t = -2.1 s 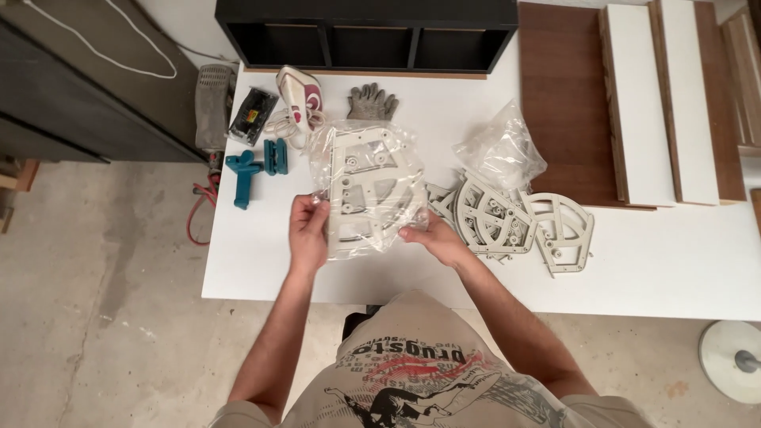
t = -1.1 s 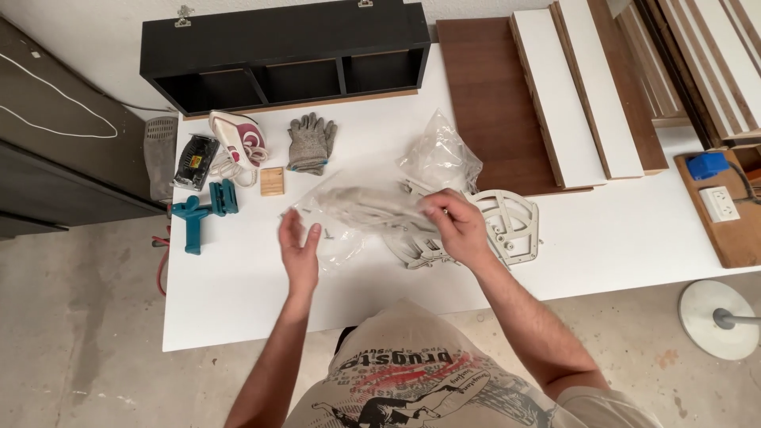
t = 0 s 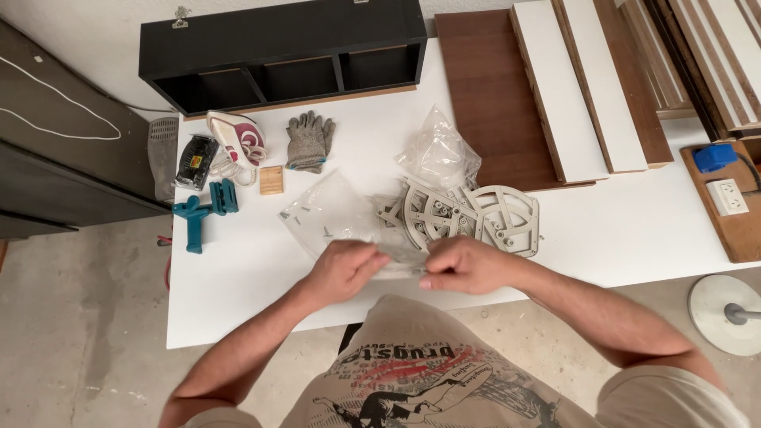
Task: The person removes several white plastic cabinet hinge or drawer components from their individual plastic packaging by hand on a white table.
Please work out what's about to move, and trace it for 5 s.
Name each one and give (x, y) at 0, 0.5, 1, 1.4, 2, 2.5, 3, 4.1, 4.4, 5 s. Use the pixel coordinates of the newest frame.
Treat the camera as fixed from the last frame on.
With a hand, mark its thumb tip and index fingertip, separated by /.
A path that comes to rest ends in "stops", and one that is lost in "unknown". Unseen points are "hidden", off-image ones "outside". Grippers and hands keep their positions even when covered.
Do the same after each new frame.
white plastic fan-shaped hinge set: (398, 264) (369, 249) (373, 265) (381, 255) (383, 251) (381, 224) (382, 231) (408, 246) (406, 245) (412, 245)
clear plastic hinge packaging bag: (398, 262) (366, 242) (372, 262) (378, 253) (380, 249) (382, 218) (385, 227) (408, 254) (406, 254) (412, 249)
left hand: (386, 253)/(371, 271) (326, 199)/(324, 225) (369, 237)/(388, 219) (377, 241)/(383, 239) (379, 227)/(385, 226) (378, 213)/(378, 213) (388, 222)/(391, 222) (398, 307)/(360, 298) (367, 292)/(332, 281) (401, 291)/(391, 263)
right hand: (422, 289)/(454, 286) (409, 255)/(411, 225) (400, 228)/(395, 224) (404, 231)/(402, 228) (407, 218)/(405, 215) (390, 227)/(388, 225) (390, 231)/(394, 213) (418, 309)/(455, 303) (443, 293)/(481, 288) (418, 263)/(424, 264)

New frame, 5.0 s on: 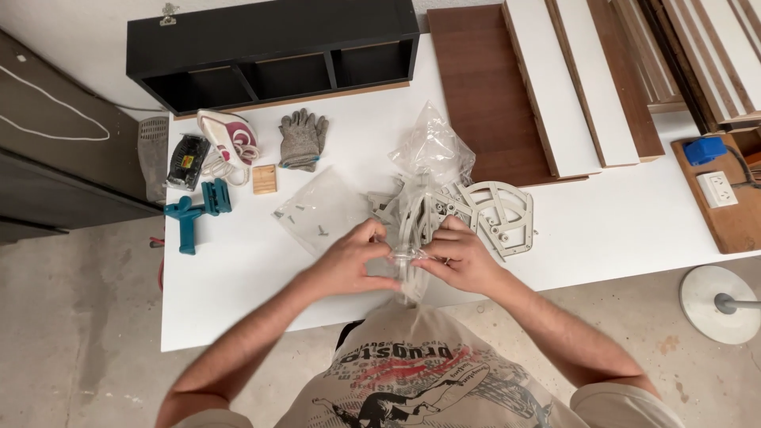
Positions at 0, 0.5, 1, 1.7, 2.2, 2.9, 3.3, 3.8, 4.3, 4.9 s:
white plastic fan-shaped hinge set: (409, 244) (402, 248) (405, 242) (388, 263) (385, 265) (371, 284) (371, 286) (387, 253) (390, 234) (413, 212)
clear plastic hinge packaging bag: (409, 247) (406, 249) (410, 240) (396, 255) (394, 257) (383, 270) (378, 280) (399, 247) (378, 238) (344, 211)
left hand: (398, 289)/(388, 262) (393, 267)/(378, 270) (396, 276)/(368, 280) (400, 253)/(393, 244) (388, 260)/(388, 253) (384, 274)/(379, 267) (388, 276)/(385, 268) (392, 258)/(376, 251) (367, 226)/(365, 204) (316, 199)/(319, 199)
right hand: (415, 262)/(421, 263) (438, 245)/(426, 211) (436, 213)/(437, 207) (409, 236)/(415, 228) (431, 235)/(428, 226) (425, 224)/(422, 217) (405, 246)/(406, 243) (425, 221)/(438, 199) (426, 235)/(427, 222) (467, 206)/(464, 205)

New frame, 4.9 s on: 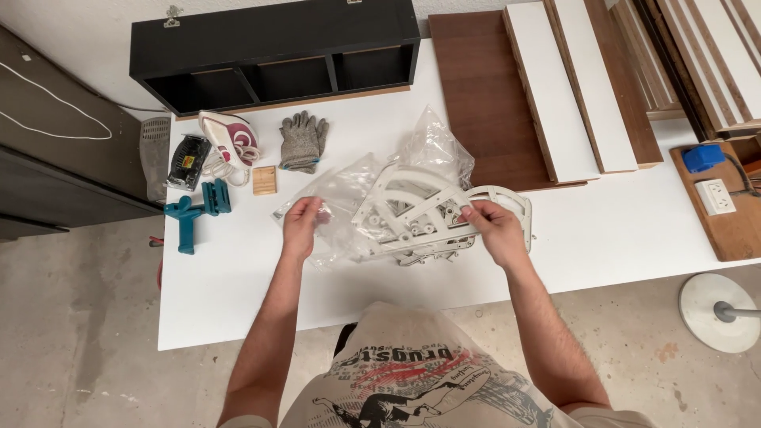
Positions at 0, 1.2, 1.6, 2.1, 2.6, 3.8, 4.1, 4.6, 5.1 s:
white plastic fan-shaped hinge set: (413, 214) (435, 222) stops
clear plastic hinge packaging bag: (345, 212) (360, 176) (374, 204) (369, 205) (394, 217) (498, 251) (500, 216) (469, 138) (451, 152)
crumpled clear plastic bag: (434, 145) (434, 145) (434, 145) (434, 145) (434, 145) (419, 143) (437, 135) (469, 132) (448, 148)
left hand: (317, 199)/(320, 200) (308, 170)/(309, 176) (371, 184)/(370, 185) (437, 199)/(436, 202) (392, 206)/(365, 170) (440, 151)/(437, 150) (437, 116)/(435, 115) (500, 170)/(506, 163) (434, 154)/(432, 156)
right hand: (466, 209)/(464, 208) (436, 191)/(420, 180) (375, 209)/(361, 209) (348, 205)/(346, 208) (365, 194)/(371, 212) (511, 243)/(511, 252) (508, 209)/(505, 213) (457, 126)/(446, 134) (442, 150)/(446, 143)

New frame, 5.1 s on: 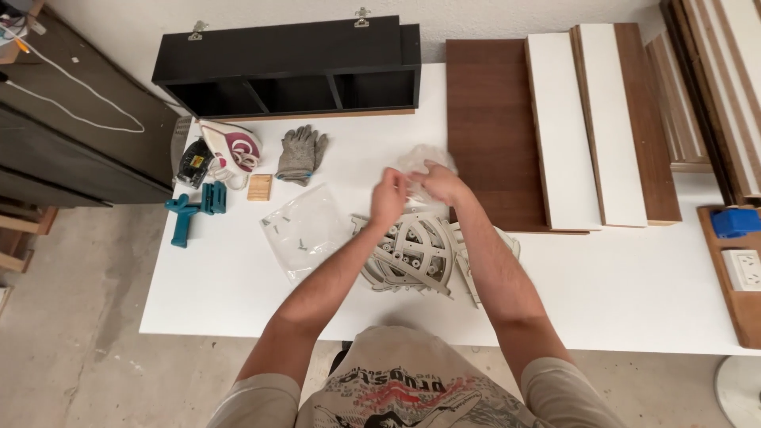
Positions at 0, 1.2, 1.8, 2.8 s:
crumpled clear plastic bag: (424, 174) (366, 135) stops
flat clear bag with screws: (307, 229) (291, 226) (293, 229) (228, 244)
left hand: (407, 179)/(406, 181) (301, 250)/(303, 247) (311, 279)/(322, 260) (263, 340)/(264, 326)
right hand: (415, 176)/(423, 169) (322, 259)/(318, 254) (321, 297)/(320, 294) (401, 266)/(401, 259)

